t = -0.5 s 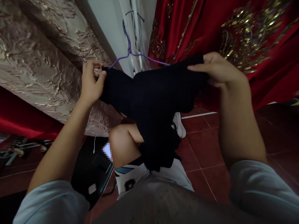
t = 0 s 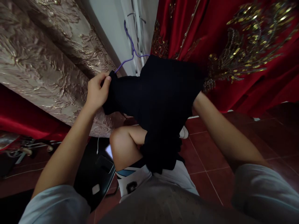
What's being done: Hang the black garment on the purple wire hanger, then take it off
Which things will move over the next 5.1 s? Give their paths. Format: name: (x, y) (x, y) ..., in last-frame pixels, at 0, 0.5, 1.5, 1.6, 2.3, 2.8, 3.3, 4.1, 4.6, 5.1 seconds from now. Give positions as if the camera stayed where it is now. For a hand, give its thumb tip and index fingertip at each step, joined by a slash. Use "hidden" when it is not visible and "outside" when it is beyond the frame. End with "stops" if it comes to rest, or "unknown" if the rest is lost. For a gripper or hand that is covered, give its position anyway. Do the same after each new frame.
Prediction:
black garment: (160, 105) (157, 106) (142, 123) (144, 117) (149, 105) (153, 103) (150, 102) (154, 111) (159, 100) (169, 97)
purple wire hanger: (138, 66) (125, 70) (145, 82) (151, 74) (147, 68) stops

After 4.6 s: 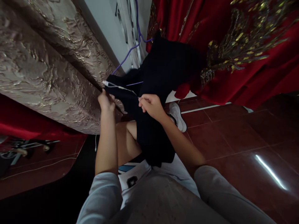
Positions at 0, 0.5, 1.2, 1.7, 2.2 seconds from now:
black garment: (156, 93) (167, 90) (150, 137) (151, 122) (149, 115)
purple wire hanger: (143, 55) (143, 55) (143, 55) (143, 55) (150, 55)
left hand: (103, 84)/(108, 88) (131, 106)/(133, 109) (138, 101)/(141, 100) (125, 119)/(123, 122) (103, 86)/(101, 93)
right hand: (140, 99)/(142, 107) (164, 109)/(163, 118) (135, 115)/(135, 111) (145, 78)/(146, 81) (158, 79)/(162, 84)

